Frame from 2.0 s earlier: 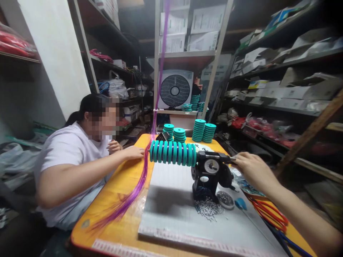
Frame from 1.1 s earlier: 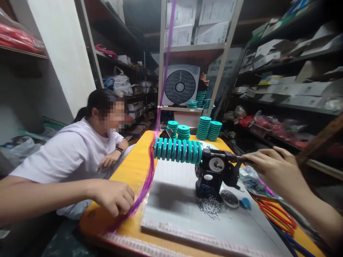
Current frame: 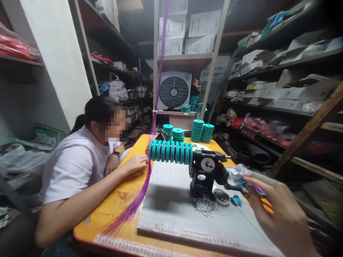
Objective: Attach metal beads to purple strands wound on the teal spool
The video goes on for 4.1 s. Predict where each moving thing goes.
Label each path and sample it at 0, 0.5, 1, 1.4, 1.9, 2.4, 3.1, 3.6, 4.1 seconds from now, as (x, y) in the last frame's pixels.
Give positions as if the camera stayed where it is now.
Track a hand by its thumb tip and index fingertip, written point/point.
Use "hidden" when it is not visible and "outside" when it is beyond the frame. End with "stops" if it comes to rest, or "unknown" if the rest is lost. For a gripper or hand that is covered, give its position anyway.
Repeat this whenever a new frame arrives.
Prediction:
black winding machine crank handle: (237, 188) (233, 189) (233, 189) (233, 189) (233, 189) (233, 189) (232, 187) (240, 183) (239, 169)
left hand: (149, 164)/(148, 165) (152, 175)/(144, 180) (153, 218)/(155, 190) (190, 251)/outside outside outside (154, 160)/(155, 171) (184, 206)/(187, 223) (183, 166)/(186, 176)
right hand: (246, 191)/(242, 178) (174, 188)/(161, 185) (175, 245)/outside outside outside (253, 205)/(252, 178) (236, 190)/(230, 182) (254, 191)/(247, 180) (246, 174)/(240, 162)

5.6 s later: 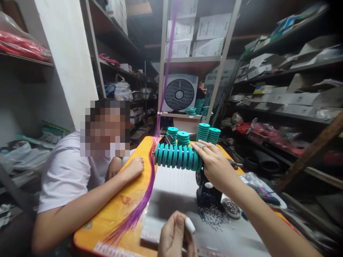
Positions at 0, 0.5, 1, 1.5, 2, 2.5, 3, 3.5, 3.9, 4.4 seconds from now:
row of teal spools on spindle: (178, 157) (177, 157) (176, 156) (175, 156) (176, 155) (176, 155) (172, 151) (179, 158) stops
left hand: (181, 211)/(191, 230) (190, 195)/(196, 211) (191, 194)/(194, 211) (143, 173)/(144, 161) (158, 136)/(151, 143) (159, 136)/(154, 143) (187, 162)/(179, 166) (174, 151)/(174, 126) (192, 147)/(191, 142) unknown
right hand: (205, 158)/(191, 144) (200, 149)/(187, 146) (199, 174)/(174, 162) (176, 172)/(170, 171) (176, 172)/(168, 171) (175, 170)/(169, 170) (178, 161)/(174, 166) (182, 140)/(182, 150) (185, 130)/(187, 141) (187, 139)/(180, 128)

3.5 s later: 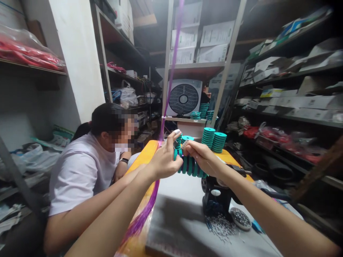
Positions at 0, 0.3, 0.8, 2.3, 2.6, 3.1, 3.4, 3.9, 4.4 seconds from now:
left hand: (180, 157)/(180, 131) (198, 153)/(197, 147) unknown
right hand: (188, 146)/(188, 156) (191, 136)/(193, 147) (193, 145)/(186, 134) (207, 166)/(200, 151) (203, 162)/(196, 151) (198, 172)/(205, 148) (198, 163)/(202, 146) (201, 149)/(196, 149) (219, 147)/(215, 154)

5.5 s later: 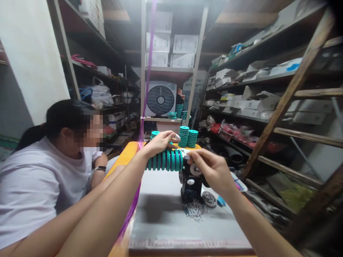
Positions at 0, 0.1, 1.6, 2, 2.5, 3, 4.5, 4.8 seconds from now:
left hand: (177, 132)/(178, 139) (178, 132)/(180, 138) (177, 133)/(181, 138) (177, 130)/(180, 136) (175, 128)/(178, 135) (172, 124)/(179, 131) (167, 142)/(166, 146) (165, 141)/(166, 145)
right hand: (192, 155)/(186, 155) (180, 146)/(177, 145) (179, 164)/(178, 167) (168, 188)/(166, 193) (171, 146)/(170, 146) (165, 139)/(161, 139) (164, 138)/(166, 132) (169, 143)/(170, 143)

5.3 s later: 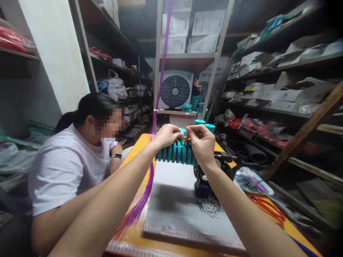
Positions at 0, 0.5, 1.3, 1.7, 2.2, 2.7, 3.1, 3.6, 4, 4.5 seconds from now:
right hand: (187, 127)/(188, 130) (190, 142)/(194, 145) (193, 151)/(189, 153) (190, 126)/(187, 127) (180, 131)/(179, 130) (183, 138)/(184, 142) (179, 166)/(176, 169) (180, 181)/(174, 181) (180, 129)/(179, 128) (179, 141)/(182, 144)

